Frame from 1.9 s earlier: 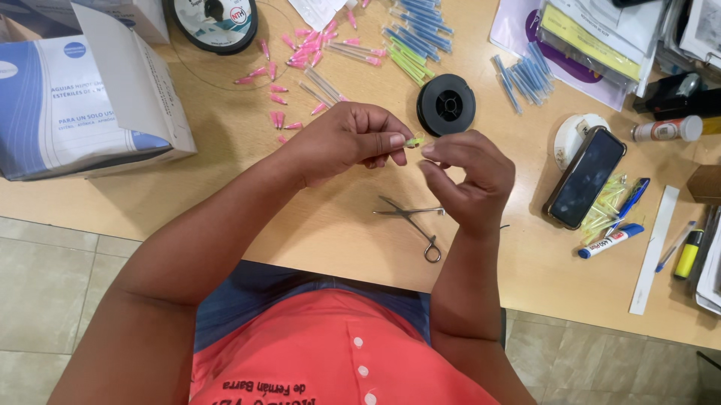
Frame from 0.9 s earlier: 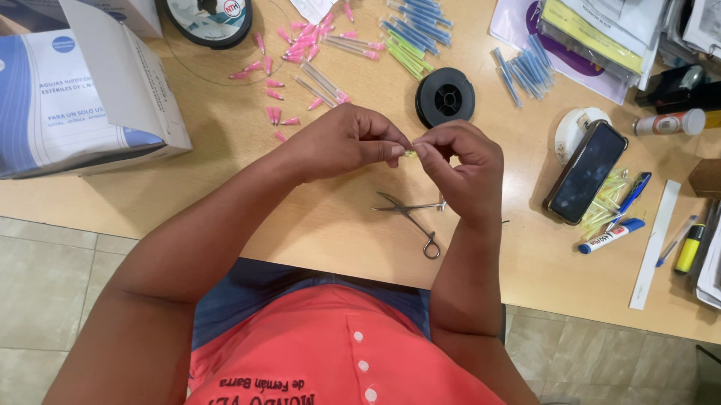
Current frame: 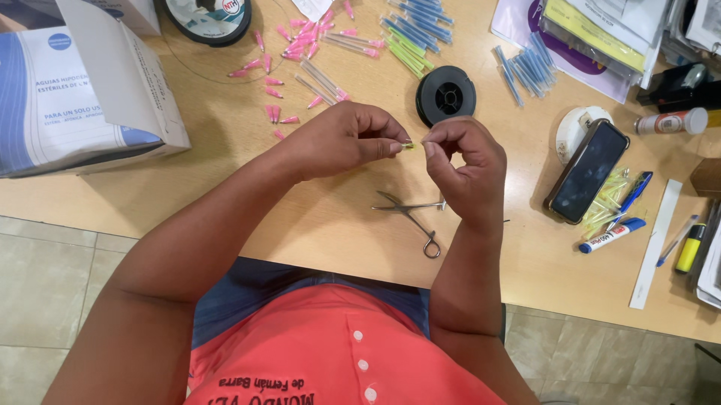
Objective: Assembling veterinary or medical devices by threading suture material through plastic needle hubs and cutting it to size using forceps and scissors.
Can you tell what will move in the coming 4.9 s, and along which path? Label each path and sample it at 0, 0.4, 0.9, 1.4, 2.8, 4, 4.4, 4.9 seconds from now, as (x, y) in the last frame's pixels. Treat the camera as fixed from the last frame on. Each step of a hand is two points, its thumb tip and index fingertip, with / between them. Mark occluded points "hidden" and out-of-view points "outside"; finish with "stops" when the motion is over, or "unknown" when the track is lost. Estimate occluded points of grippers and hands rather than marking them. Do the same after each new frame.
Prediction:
right hand: (427, 139)/(430, 138) (422, 147)/(428, 151) (426, 147)/(430, 150) (427, 148)/(431, 150) (417, 144)/(417, 152) (413, 158)/(419, 158) (418, 148)/(421, 146) (410, 150)/(415, 152)

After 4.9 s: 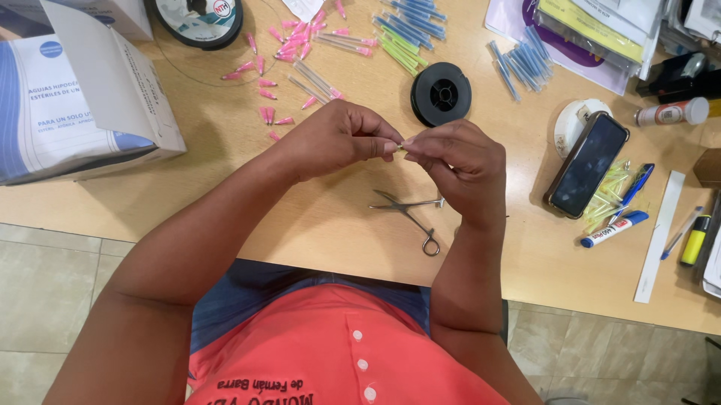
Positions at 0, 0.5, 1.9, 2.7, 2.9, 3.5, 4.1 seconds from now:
green capped needle: (400, 146) (403, 143) (384, 156) (398, 130) (399, 126) (415, 123) (406, 47)
left hand: (396, 148)/(403, 144) (393, 145)/(402, 141) (402, 144)/(408, 139) (398, 137)/(401, 131) (397, 136)/(400, 128) (378, 94)/(371, 71) outside/(294, 8)
right hand: (404, 149)/(408, 150) (408, 144)/(412, 133) (408, 133)/(418, 121) (402, 129)/(401, 127) (402, 129)/(404, 123) (424, 123)/(431, 117) (405, 51)/(408, 38)

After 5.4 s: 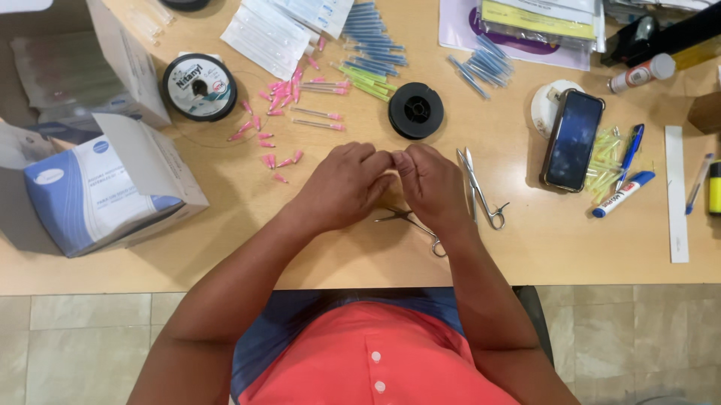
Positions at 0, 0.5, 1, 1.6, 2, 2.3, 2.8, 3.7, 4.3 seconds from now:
black spool of green thread: (416, 110) (416, 110) (416, 110) (415, 114) (394, 123) (400, 128) (483, 99) (430, 111) (450, 103)
left hand: (389, 178)/(387, 169) (380, 186)/(400, 183) (372, 176)/(369, 172) (375, 139)/(375, 124) (362, 135)/(370, 129) (355, 121)/(369, 121) (301, 94)/(318, 101) (396, 178)/(368, 105) (357, 129)/(367, 143)
right hand: (397, 154)/(405, 171) (411, 174)/(421, 187) (398, 151)/(424, 112) (398, 150)/(428, 71) (364, 160)/(403, 85) (403, 142)/(434, 90) (465, 109)/(488, 83) (411, 123)/(431, 103) (439, 114)/(455, 101)

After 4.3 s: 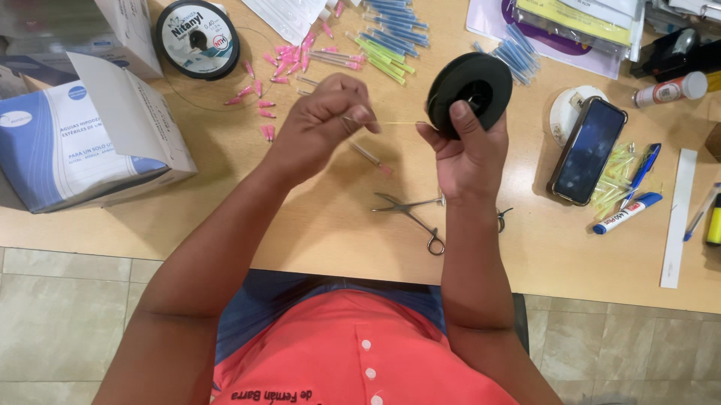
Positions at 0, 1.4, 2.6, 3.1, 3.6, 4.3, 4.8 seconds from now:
black spool of green thread: (470, 94) (477, 99) (486, 98) (471, 99) (460, 100) (471, 97) (471, 97)
steel scissors: (501, 216) (501, 216) (501, 216) (501, 216) (501, 216) (492, 191) (495, 197)
length of thin green thread: (394, 123) (370, 106) (397, 145) (396, 131) (349, 126) (349, 117) (355, 122)
left hand: (369, 110)/(378, 128) (339, 107)/(355, 131) (385, 176)/(384, 97) (306, 93)/(320, 125) (349, 138)/(335, 143) (360, 139)/(357, 137) (361, 148)/(364, 147)
right hand: (458, 106)/(478, 93) (467, 104)/(480, 93) (478, 105)/(490, 85) (460, 103)/(482, 87) (444, 102)/(488, 96) (484, 213)/(497, 200) (485, 229)/(498, 216)

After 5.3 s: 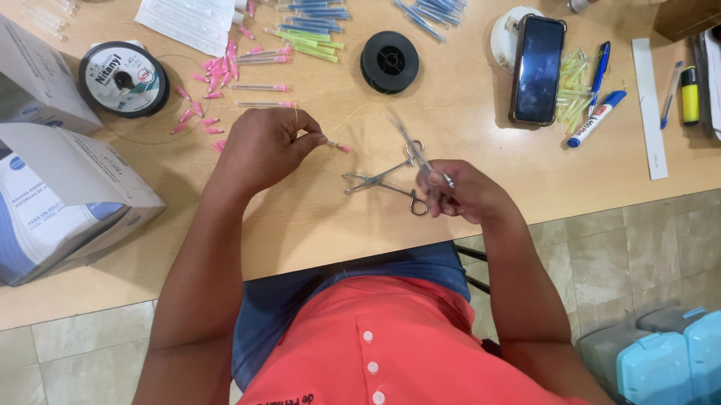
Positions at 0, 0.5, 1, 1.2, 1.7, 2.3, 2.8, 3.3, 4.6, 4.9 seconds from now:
steel scissors: (418, 155) (402, 132) (460, 115) (453, 116) stops
pink-hub needle: (336, 145) (336, 145) (336, 145) (336, 145) (336, 146) (337, 147) (327, 122) (323, 110) (314, 111) (307, 100)
clear needle cap: (331, 143) (331, 143) (331, 143) (331, 143) (332, 144) (332, 145) (323, 121) (327, 109) (340, 106) (333, 104)
length of thin green thread: (297, 117) (298, 117) (318, 99) (265, 100) (401, 75) (372, 169) (337, 154) (354, 147) (342, 148) (338, 147)
left hand: (315, 138)/(320, 135) (315, 142)/(319, 140) (314, 108)/(309, 113) (318, 116)/(315, 111) (344, 150)/(342, 143) (329, 146)/(327, 140) (314, 120)/(311, 120) (328, 114)/(325, 100) (329, 125)/(324, 102) (307, 97)/(316, 95)
right hand: (426, 174)/(423, 189) (405, 145)/(411, 159) (461, 154)/(471, 141) (419, 131)/(418, 128) (396, 91)/(385, 97) (389, 167)/(384, 167) (337, 123)/(337, 124) (331, 112)/(330, 102) (333, 107)/(333, 101) (332, 106)/(333, 98)

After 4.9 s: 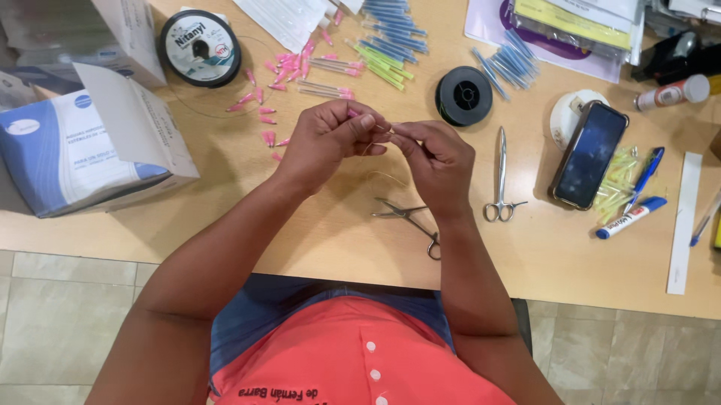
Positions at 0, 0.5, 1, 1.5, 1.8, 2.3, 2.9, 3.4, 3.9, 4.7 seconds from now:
pink-hub needle: (367, 119) (351, 109) (351, 111) (351, 110) (352, 111) (352, 111) (356, 115) (344, 102) (329, 92) (363, 119)
clear needle cap: (393, 132) hidden hidden hidden hidden hidden hidden hidden (349, 130) hidden
length of thin green thread: (385, 174) (388, 169) (394, 150) (392, 141) (393, 140) (391, 140) (388, 144) (384, 158) (382, 173) (386, 150)
left hand: (371, 118)/(380, 119) (355, 105)/(367, 102) (357, 108)/(360, 80) (354, 106)/(359, 78) (355, 108)/(359, 79) (354, 107)/(360, 80) (360, 112)/(365, 81) (347, 99)/(346, 69) (331, 88)/(322, 83) (366, 116)/(367, 85)
right hand: (392, 134)/(396, 128) (415, 132)/(421, 133) (415, 134)/(418, 139) (406, 142)/(408, 143) (408, 141)/(408, 146) (404, 144)/(405, 147) (393, 142)/(400, 134) (394, 145)/(400, 143) (395, 149)/(406, 143) (378, 154)/(401, 139)

